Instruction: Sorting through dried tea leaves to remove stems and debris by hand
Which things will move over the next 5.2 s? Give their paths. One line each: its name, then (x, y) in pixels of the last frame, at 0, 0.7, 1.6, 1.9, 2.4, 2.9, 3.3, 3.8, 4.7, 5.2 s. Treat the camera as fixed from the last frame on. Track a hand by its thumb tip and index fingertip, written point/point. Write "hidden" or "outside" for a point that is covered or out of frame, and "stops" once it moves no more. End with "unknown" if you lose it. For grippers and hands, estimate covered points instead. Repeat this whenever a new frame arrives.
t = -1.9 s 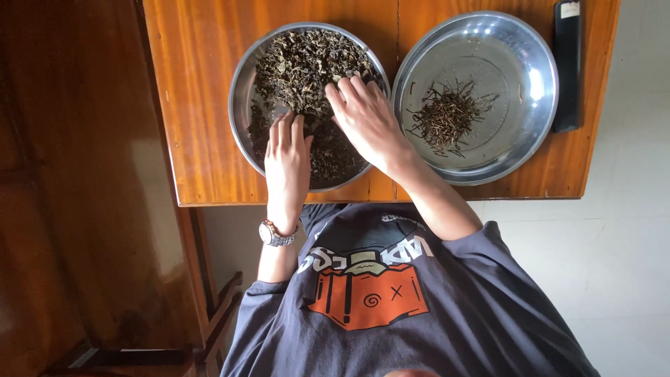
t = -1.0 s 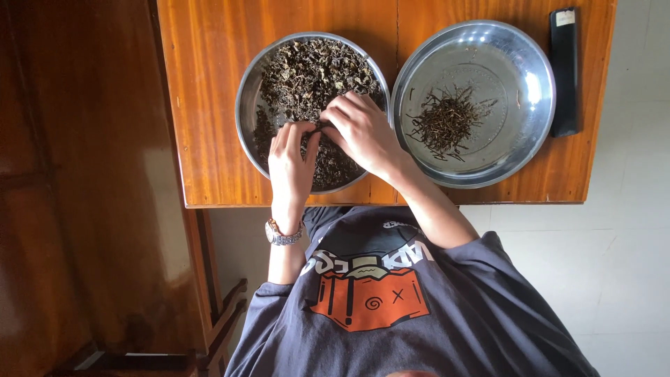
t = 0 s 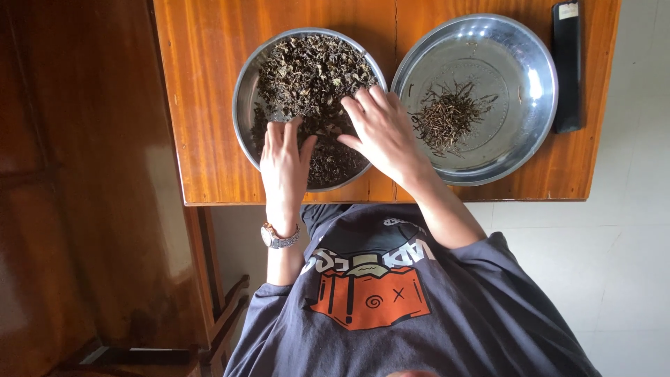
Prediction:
left hand: (315, 133)/(300, 123) (331, 141)/(299, 101) (308, 141)/(296, 131) (303, 115)/(299, 104) (291, 108)/(300, 95) (288, 107)/(296, 98) (297, 103)/(302, 105) (310, 112)/(311, 111) (321, 118)/(312, 106) (313, 122)/(314, 116)
right hand: (343, 136)/(346, 102) (345, 136)/(330, 104) (332, 91)/(338, 73) (343, 87)/(336, 78) (337, 93)/(335, 79) (333, 93)/(332, 81) (332, 89)/(331, 79) (325, 101)/(326, 97) (337, 111)/(341, 109) (438, 118)/(437, 120)

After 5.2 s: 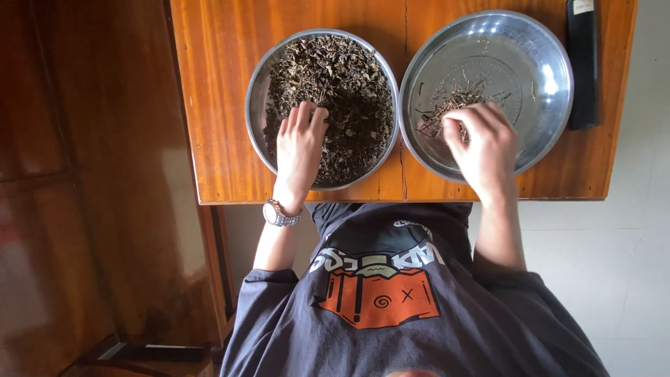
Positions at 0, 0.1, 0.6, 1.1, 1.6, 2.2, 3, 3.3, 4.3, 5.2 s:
left hand: (323, 124)/(324, 117) (324, 123)/(323, 119) (329, 124)/(321, 126) (329, 126)/(322, 124) (332, 133)/(324, 123) (332, 134)/(327, 130) (336, 131)/(325, 132) (341, 135)/(337, 135) (380, 155)/(372, 154) (332, 132)/(329, 124)
right hand: (447, 118)/(446, 119) (458, 120)/(458, 122) (462, 126)/(469, 128) (461, 127)/(467, 129) (461, 130)/(470, 131) (459, 127)/(466, 128) (458, 127)/(465, 129) (457, 127)/(461, 128) (375, 155)/(379, 154) (456, 119)/(455, 117)

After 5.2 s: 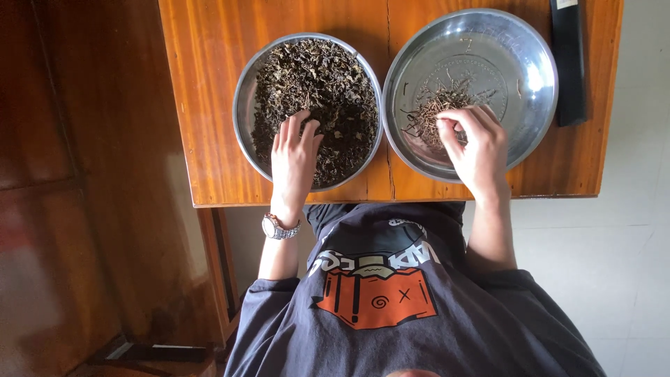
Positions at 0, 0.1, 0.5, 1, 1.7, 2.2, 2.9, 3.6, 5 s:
left hand: (320, 134)/(317, 125) (319, 132)/(316, 128) (320, 135)/(315, 131) (320, 131)/(316, 135) (324, 138)/(315, 143) (311, 114)/(304, 109) (294, 103)/(304, 94) (307, 106)/(307, 107) (314, 131)/(316, 130)
right hand: (441, 118)/(440, 115) (442, 117)/(442, 115) (440, 118)/(443, 115) (442, 119)/(445, 113) (429, 117)/(436, 122) (436, 121)/(440, 125) (440, 125)/(445, 127) (439, 129)/(442, 129) (388, 132)/(393, 129)

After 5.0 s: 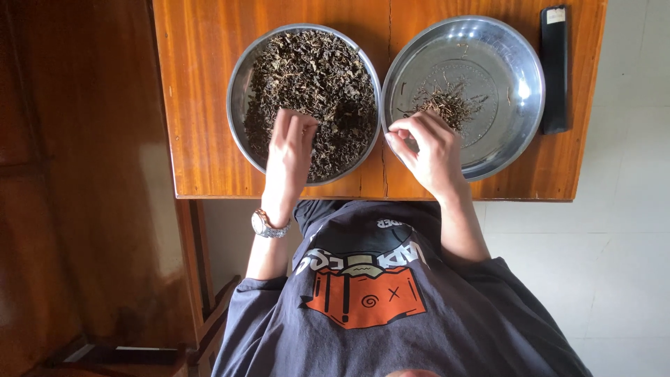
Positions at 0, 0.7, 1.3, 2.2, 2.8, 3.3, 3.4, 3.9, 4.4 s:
thin brown tea stem: hidden (410, 166) (431, 199) (424, 205) (425, 195) hidden hidden hidden hidden
left hand: (313, 128)/(315, 127) (408, 172)/(402, 174) (431, 202)/(424, 206) (423, 207)/(421, 204) (418, 200)/(414, 193) (309, 107)/(304, 109) (313, 102)/(310, 100) (305, 100)/(318, 98) (346, 139)/(354, 136)
right hand: (388, 133)/(392, 130) (407, 167)/(415, 168) (431, 192)/(433, 196) (427, 202)/(428, 203) (428, 187)/(430, 190) (454, 130)/(465, 139) (449, 129)/(463, 137) (449, 126)/(457, 130) (385, 142)/(388, 139)

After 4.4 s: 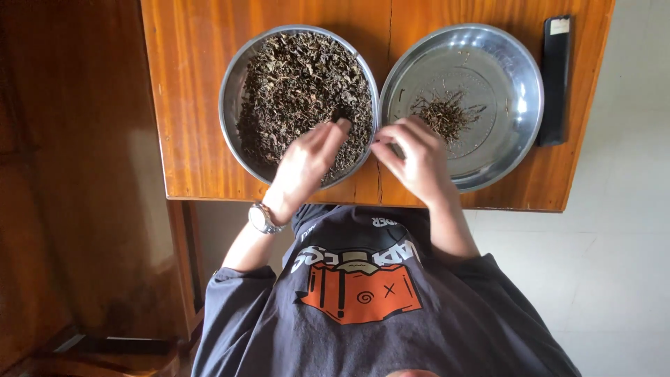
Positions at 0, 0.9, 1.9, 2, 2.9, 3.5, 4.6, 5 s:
left hand: (336, 137)/(344, 134) (319, 115)/(327, 99) (296, 102)/(306, 93) (297, 101)/(307, 90) (307, 112)/(313, 104) (306, 112)/(313, 101) (302, 105)/(300, 99) (310, 110)/(323, 97)
right hand: (376, 141)/(379, 138) (428, 133)/(428, 132) (439, 133)/(444, 130) (439, 133)/(444, 131) (430, 134)/(434, 133) (430, 137)/(435, 136) (425, 136)/(428, 136) (423, 139)/(427, 138)

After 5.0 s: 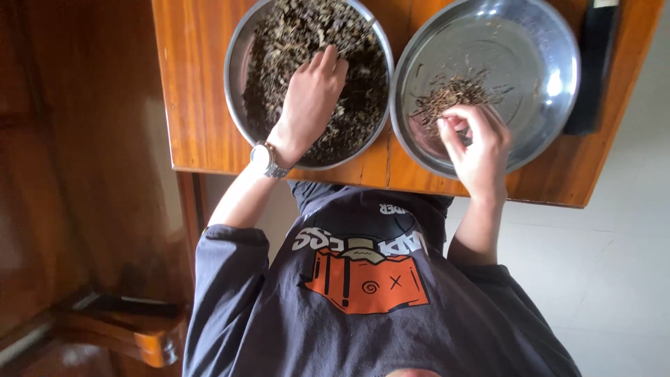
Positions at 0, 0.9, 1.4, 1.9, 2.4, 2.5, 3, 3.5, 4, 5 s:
left hand: (324, 80)/(338, 66) (345, 108)/(336, 110) (344, 110)/(341, 112) (303, 115)/(278, 95) (312, 115)/(307, 90) (301, 113)/(307, 95) (332, 130)/(331, 75) (319, 112)/(328, 87) (315, 83)/(316, 62) (307, 114)/(312, 97)
right hand: (444, 117)/(448, 116) (351, 105)/(359, 98) (353, 110)/(356, 108) (459, 103)/(462, 103) (458, 110)/(464, 109) (455, 110)/(460, 109) (451, 110)/(454, 109) (447, 112)/(450, 111) stops

